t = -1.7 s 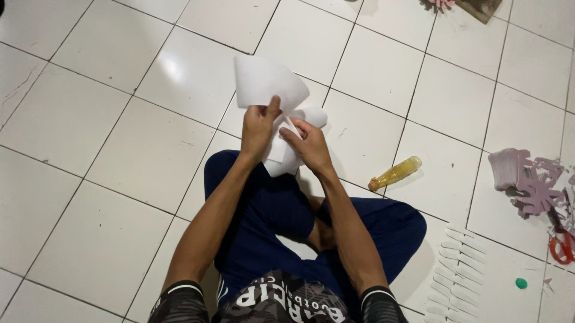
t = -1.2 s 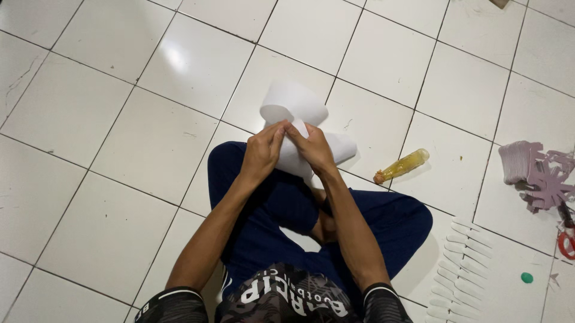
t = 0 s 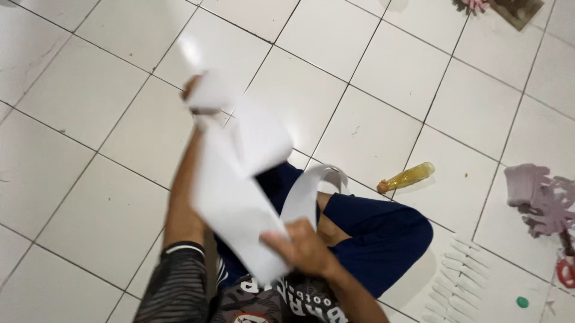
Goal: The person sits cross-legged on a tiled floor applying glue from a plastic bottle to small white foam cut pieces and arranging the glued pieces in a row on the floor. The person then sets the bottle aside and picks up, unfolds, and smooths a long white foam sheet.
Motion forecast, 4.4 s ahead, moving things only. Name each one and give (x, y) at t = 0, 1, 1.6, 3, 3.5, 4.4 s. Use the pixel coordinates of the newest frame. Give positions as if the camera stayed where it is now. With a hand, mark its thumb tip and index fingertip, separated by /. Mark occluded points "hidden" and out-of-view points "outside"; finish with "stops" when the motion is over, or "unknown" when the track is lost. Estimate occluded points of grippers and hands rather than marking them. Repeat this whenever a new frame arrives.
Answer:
long white foam strip: (247, 220) (319, 206) (288, 221) (290, 153) (291, 143) (343, 217)
long white foam strip: (252, 130) (217, 155) (229, 88) (259, 104) (286, 96) (246, 55)
left hand: (212, 69)/(214, 77) (129, 89)/(96, 69) (213, 85)/(215, 84) (278, 114)/(268, 126) (278, 97)/(276, 108) (294, 71)/(292, 68)
right hand: (272, 229)/(268, 220) (327, 189)/(330, 187) (314, 239)/(315, 243) (276, 149)/(286, 138) (285, 144)/(299, 134) (356, 235)/(349, 236)

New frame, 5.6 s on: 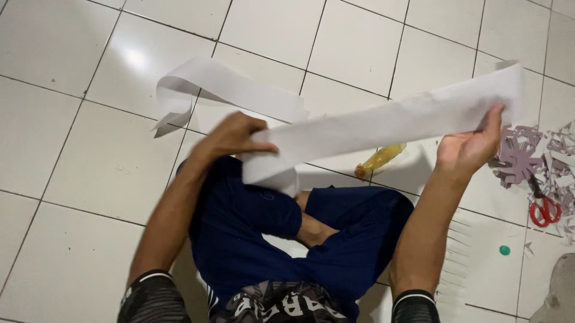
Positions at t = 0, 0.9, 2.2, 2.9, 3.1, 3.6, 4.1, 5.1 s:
long white foam strip: (346, 133) (248, 141) (268, 148) (268, 148) (268, 148) (267, 143) (266, 135) (266, 135)
long white foam strip: (211, 79) (211, 79) (218, 15) (236, 110) (246, 134) (282, 254) (290, 202) (281, 118)
left hand: (274, 153)/(258, 140) (218, 127)/(212, 113) (187, 20)/(186, 7) (242, 124)/(253, 119) (231, 157)/(243, 154) (265, 157)/(256, 137) (301, 146)/(285, 130) (184, 120)/(177, 117)
right hand: (494, 106)/(492, 95) (309, 131)/(334, 114) (304, 130)/(328, 111) (328, 105)/(321, 101) (362, 115)/(360, 113) (396, 183)/(389, 173) (381, 173)/(377, 165) (398, 94)/(394, 101)

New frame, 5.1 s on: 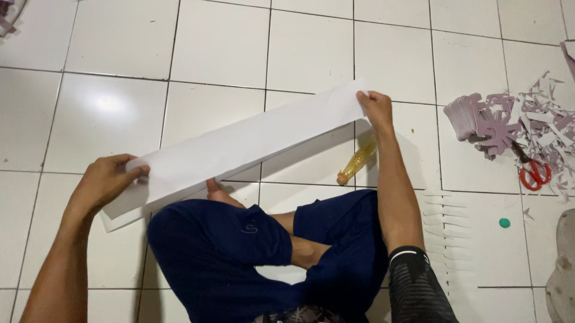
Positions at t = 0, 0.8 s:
long white foam strip: (244, 145) (235, 153)
right hand: (359, 93)/(357, 100) (340, 112)/(342, 117)

